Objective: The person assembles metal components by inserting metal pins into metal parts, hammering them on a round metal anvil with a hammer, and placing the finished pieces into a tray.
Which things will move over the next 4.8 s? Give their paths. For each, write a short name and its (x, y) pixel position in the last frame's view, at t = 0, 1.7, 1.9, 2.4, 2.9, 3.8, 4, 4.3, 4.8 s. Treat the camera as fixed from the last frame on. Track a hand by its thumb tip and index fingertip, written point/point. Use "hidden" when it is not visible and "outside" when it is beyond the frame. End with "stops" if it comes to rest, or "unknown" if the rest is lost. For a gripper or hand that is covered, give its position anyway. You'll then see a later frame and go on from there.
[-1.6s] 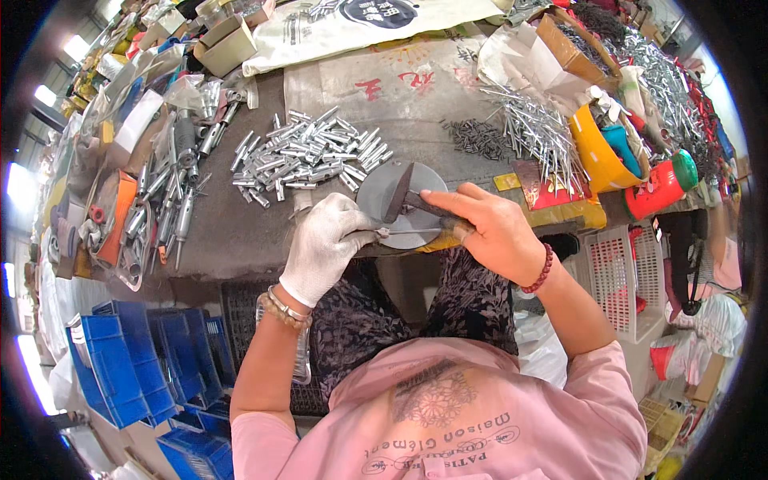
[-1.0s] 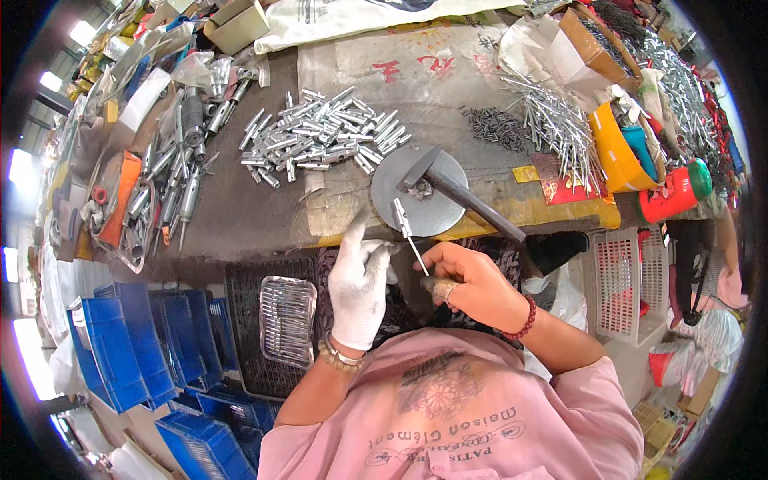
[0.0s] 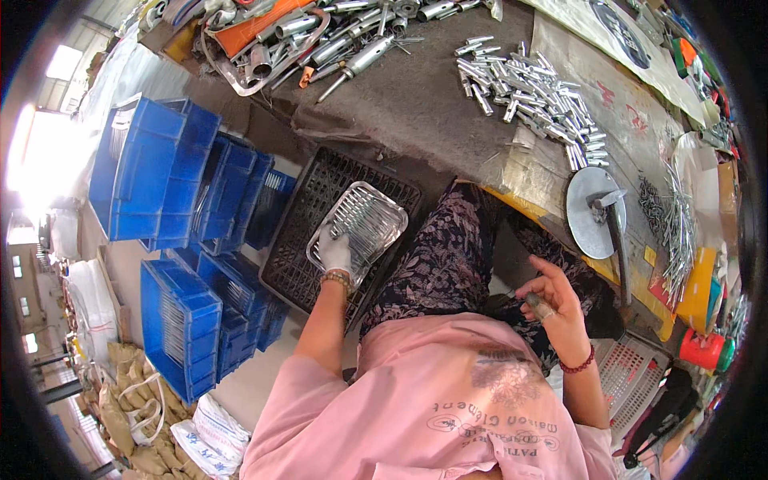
silver cylindrical metal part: hidden (496, 118) (548, 194) (563, 218) (561, 215) (553, 216) (555, 217) stops
thin silver rod: hidden hidden hidden (608, 246) (582, 232) (576, 231) (578, 232) (580, 232) hidden
left hand: (345, 235)/(331, 222) (500, 127)/(491, 91) (546, 203)/(547, 184) (554, 218)/(559, 208) (551, 214)/(557, 206) (541, 215)/(555, 206) (543, 215)/(557, 206) (547, 216)/(560, 208) (546, 218)/(561, 211)
right hand: (530, 303)/(530, 261) (661, 272)/(662, 264) (656, 266)/(656, 266) (610, 264)/(619, 252) (597, 257)/(597, 258) (641, 249)/(648, 240) (647, 255)/(652, 244) (650, 245)/(655, 239) (582, 235)/(588, 223)

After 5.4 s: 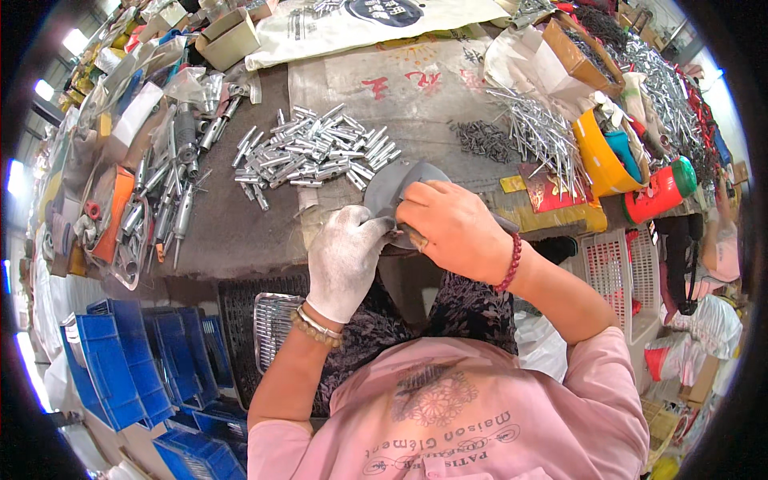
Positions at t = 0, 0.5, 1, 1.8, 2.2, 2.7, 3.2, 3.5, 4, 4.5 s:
dark-handled hammer: (412, 179) (412, 179) (444, 196) (440, 228) (441, 194) stops
silver cylindrical metal part: (391, 230) (392, 231) (392, 231) (389, 232) (391, 232) (394, 236) (309, 285) (274, 348) hidden hidden
thin silver rod: hidden hidden (425, 225) (422, 233) (421, 232) (412, 269) (338, 310) hidden hidden hidden
left hand: (382, 238)/(386, 226) (375, 237)/(376, 225) (382, 237)/(385, 225) (379, 237)/(382, 227) (384, 241)/(383, 227) (382, 261)/(356, 224) (322, 298)/(294, 279) (284, 346)/(269, 343) (260, 344)/(253, 343) (269, 207)/(246, 192)
right hand: (413, 233)/(409, 224) (405, 236)/(400, 229) (471, 218)/(458, 188) (474, 249)/(444, 221) (455, 249)/(446, 232) (426, 301)/(419, 283) (425, 321)/(399, 291) (429, 321)/(402, 304) (424, 317)/(401, 301) (419, 324)/(400, 302)

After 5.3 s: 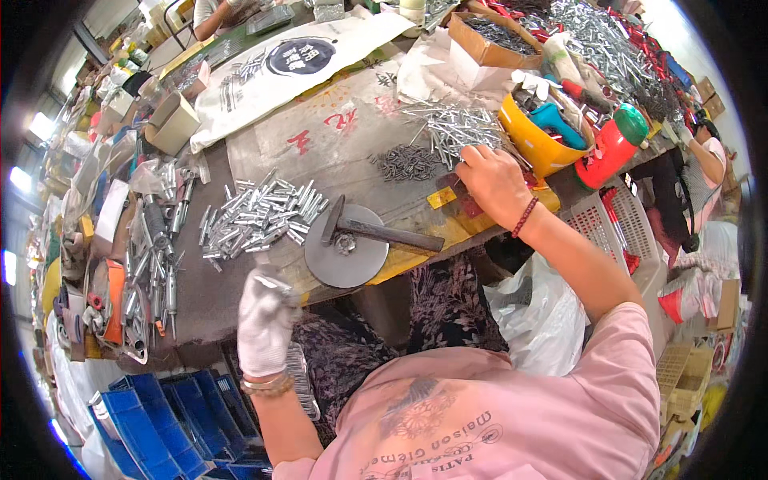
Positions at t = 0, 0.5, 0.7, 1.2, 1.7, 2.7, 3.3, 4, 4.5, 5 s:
dark-handled hammer: (376, 233) (376, 233) (376, 233) (376, 233) (376, 233) (376, 233) (376, 233) (376, 233) (367, 227) (364, 258)
silver cylindrical metal part: (275, 284) (335, 270) (335, 270) (331, 275) (334, 276) (339, 272) stops
left hand: (272, 296)/(272, 268) (330, 279)/(322, 272) (331, 278)/(325, 272) (329, 285)/(324, 276) (329, 287)/(326, 279) (332, 281)/(331, 274) (336, 282)/(333, 277) (327, 284)/(322, 273) (335, 282)/(330, 278) (337, 280)/(331, 277)
right hand: (467, 180)/(468, 178) (382, 264)/(372, 257) (385, 263)/(377, 259) (376, 263)/(375, 263) (375, 264)/(369, 263) (434, 178)/(422, 175) (355, 262)/(322, 238) (333, 284)/(307, 270) (391, 239)/(364, 210) (404, 272)/(356, 251)

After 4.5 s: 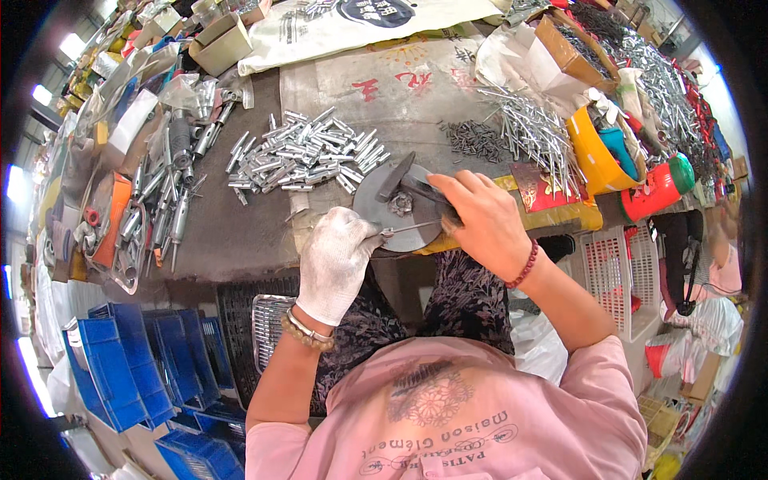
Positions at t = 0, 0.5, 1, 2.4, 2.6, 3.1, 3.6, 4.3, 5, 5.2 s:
dark-handled hammer: (430, 192) (426, 223) (431, 211) (431, 202) stops
silver cylindrical metal part: (384, 233) (384, 231) (383, 233) (281, 323) (277, 349) hidden hidden hidden hidden hidden
thin silver rod: (415, 226) (411, 228) (411, 223) (315, 337) hidden hidden hidden hidden hidden hidden
silver cylindrical metal part: hidden hidden hidden hidden hidden hidden hidden (314, 219) (378, 233) (380, 232)
thin silver rod: hidden hidden hidden hidden hidden hidden hidden hidden (499, 186) (426, 218)
left hand: (377, 243)/(374, 237) (381, 241)/(376, 236) (375, 244)/(375, 234) (290, 329)/(273, 322) (284, 348)/(272, 346) (250, 336)/(247, 333) (289, 191)/(287, 180) (313, 223)/(311, 202) (375, 240)/(371, 233) (375, 240)/(370, 234)
right hand: (448, 212)/(432, 174) (460, 249)/(423, 214) (460, 238)/(428, 191) (416, 323)/(392, 293) (409, 323)/(386, 299) (411, 322)/(393, 303) (413, 324)/(395, 304) (519, 197)/(518, 186) (506, 199)/(498, 187) (453, 234)/(439, 221)

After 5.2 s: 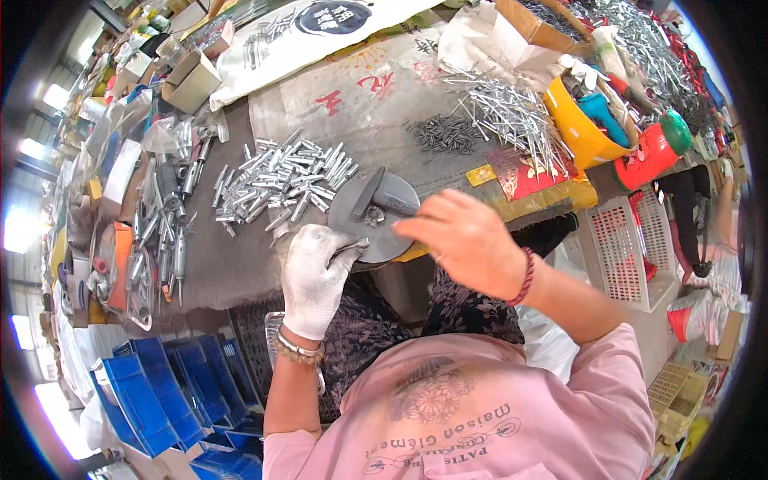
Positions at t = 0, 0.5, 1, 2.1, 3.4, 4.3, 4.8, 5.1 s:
dark-handled hammer: (402, 208) (402, 208) (402, 208) (402, 208) (400, 228) (406, 208) stops
silver cylindrical metal part: (360, 244) (362, 244) (362, 246) (368, 241) (365, 241) (363, 247) (369, 255) (329, 280)
thin silver rod: (400, 224) (382, 241) (375, 241) hidden (392, 234) (390, 250) (388, 284) (358, 313)
left hand: (357, 252)/(351, 247) (355, 255)/(349, 247) (358, 254)/(352, 248) (362, 251)/(358, 246) (357, 252)/(353, 245) (355, 256)/(353, 245) (367, 277)/(344, 247) (340, 299)/(313, 276)
right hand: (431, 236)/(412, 227) (399, 240)/(398, 241) (395, 240)/(382, 238) (380, 237)/(354, 206) (437, 248)/(398, 219) (420, 262)/(415, 251) (406, 315)/(398, 294) (401, 332)/(374, 301)

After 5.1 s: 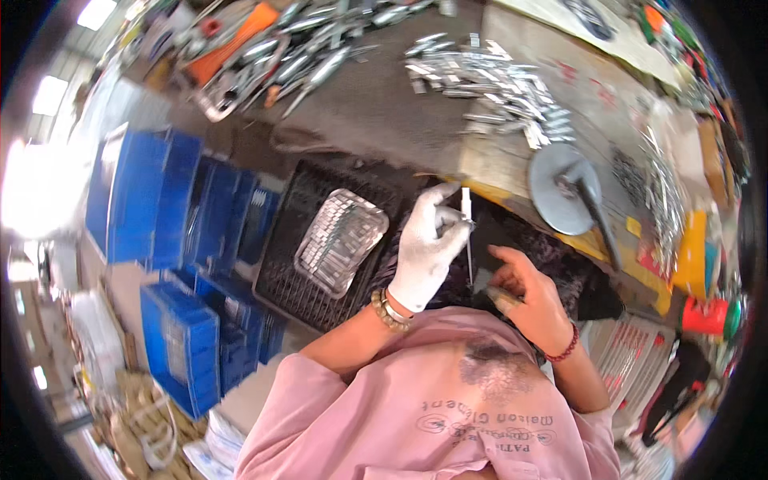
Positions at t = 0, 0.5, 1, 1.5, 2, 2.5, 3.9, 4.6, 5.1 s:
silver cylindrical metal part: (466, 205) (316, 253) hidden hidden hidden hidden hidden hidden hidden
silver cylindrical metal part: hidden hidden hidden hidden (504, 175) (531, 197) stops
thin silver rod: hidden hidden hidden hidden hidden (592, 213) (547, 211) (557, 214) (546, 210)
left hand: (464, 229)/(449, 190) (324, 255)/(314, 249) (293, 222)/(286, 217) (455, 122)/(451, 116) (495, 177)/(498, 169) (525, 201)/(525, 196) (512, 205)/(519, 198) stops
right hand: (493, 297)/(492, 254) (496, 289)/(486, 250) (490, 292)/(484, 263) (524, 293)/(523, 264) (655, 234)/(661, 220) (592, 223)/(602, 215) (563, 222)/(563, 220) (614, 194)/(619, 188) (549, 208)/(560, 162)

